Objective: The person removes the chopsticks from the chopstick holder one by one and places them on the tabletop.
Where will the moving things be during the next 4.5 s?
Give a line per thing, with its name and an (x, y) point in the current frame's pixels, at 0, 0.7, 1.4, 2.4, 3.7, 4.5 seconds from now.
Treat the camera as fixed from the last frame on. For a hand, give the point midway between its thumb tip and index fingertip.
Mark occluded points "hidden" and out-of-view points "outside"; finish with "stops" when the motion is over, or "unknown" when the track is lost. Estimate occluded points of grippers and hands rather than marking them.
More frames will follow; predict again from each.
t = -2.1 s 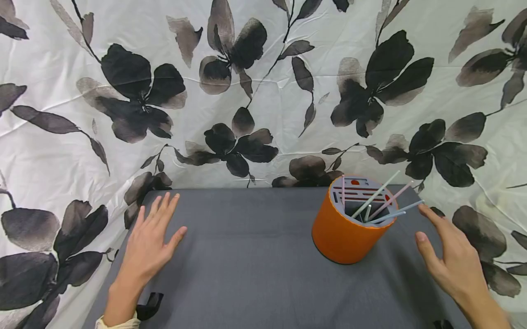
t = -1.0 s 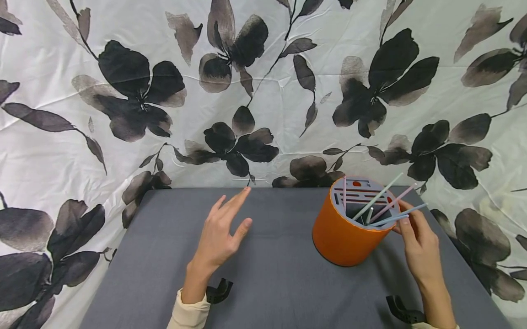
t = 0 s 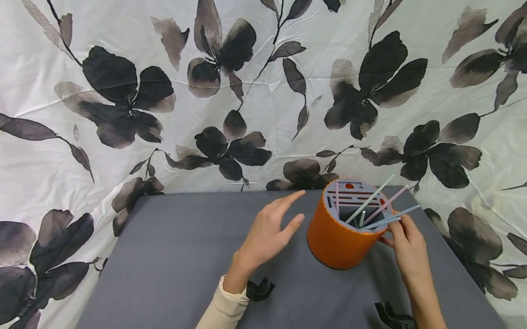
pink straw-like chopstick: (338, 200) (338, 200) (339, 200) (347, 189) (267, 239) (266, 257)
left hand: (312, 204) (343, 203) (348, 201) (355, 174) (274, 203) (270, 227)

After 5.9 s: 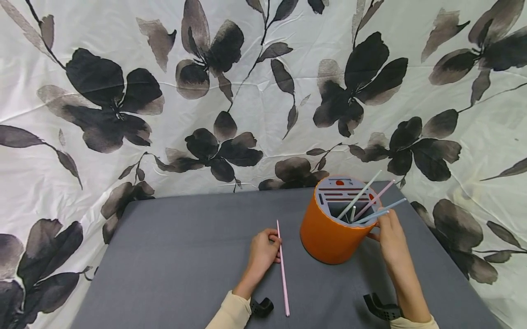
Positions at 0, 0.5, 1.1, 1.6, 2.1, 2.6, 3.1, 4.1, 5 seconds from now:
pale green straw-like chopstick: (352, 214) (352, 214) (352, 214) (352, 214) (352, 214) (352, 214) (357, 212) (350, 201) (291, 210)
left hand: (286, 238) (286, 237) (291, 232) (318, 217) (354, 208) (381, 211) (371, 218) (365, 197) (298, 185)

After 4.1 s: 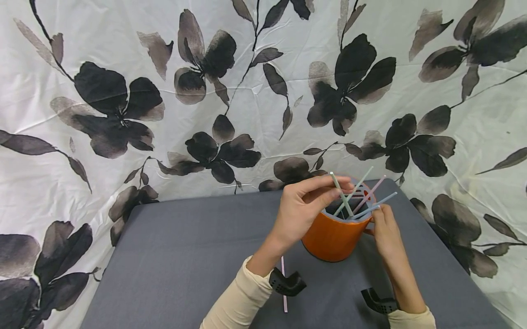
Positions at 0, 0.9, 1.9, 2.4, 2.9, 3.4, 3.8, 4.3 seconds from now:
pale green straw-like chopstick: (342, 195) (286, 205) (274, 255) (271, 269) (270, 274) (272, 273) stops
left hand: (351, 188) (290, 179) (277, 225) (274, 238) (273, 243) (275, 242) stops

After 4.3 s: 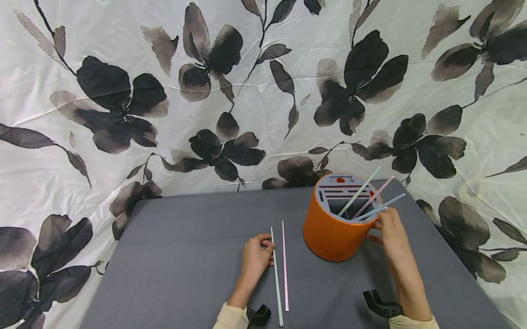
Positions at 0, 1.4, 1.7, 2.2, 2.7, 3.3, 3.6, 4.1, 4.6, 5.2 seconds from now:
pale green straw-like chopstick: (359, 191) (359, 191) (359, 191) (359, 191) (359, 191) (359, 191) (358, 191) (338, 177) (305, 156) (278, 182)
left hand: (280, 242) (298, 216) (313, 201) (340, 188) (361, 189) (365, 196) (364, 196) (350, 177) (316, 152) (285, 174)

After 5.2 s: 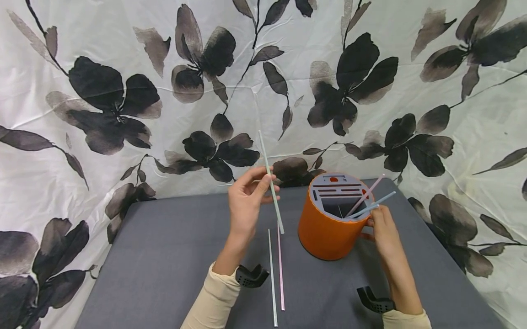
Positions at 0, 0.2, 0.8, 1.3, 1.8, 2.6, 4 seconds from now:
pale green straw-like chopstick: (272, 182) (263, 195) (256, 240) (258, 264) (259, 270) (263, 274) (262, 260)
left hand: (278, 174) (270, 185) (262, 222) (264, 246) (267, 252) (270, 253) (297, 228)

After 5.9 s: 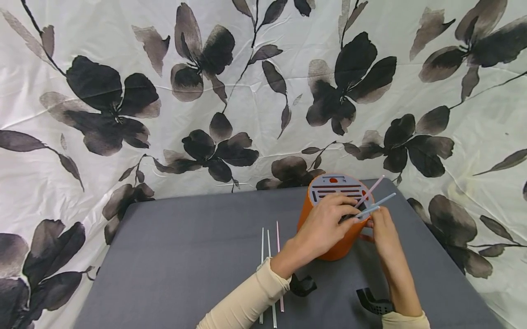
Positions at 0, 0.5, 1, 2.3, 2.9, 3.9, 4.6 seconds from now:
light blue straw-like chopstick: (363, 213) (362, 211) (358, 194) (307, 185) (277, 209) (239, 249) (235, 263)
left hand: (366, 216) (367, 216) (370, 200) (318, 169) (288, 187) (248, 222) (241, 239)

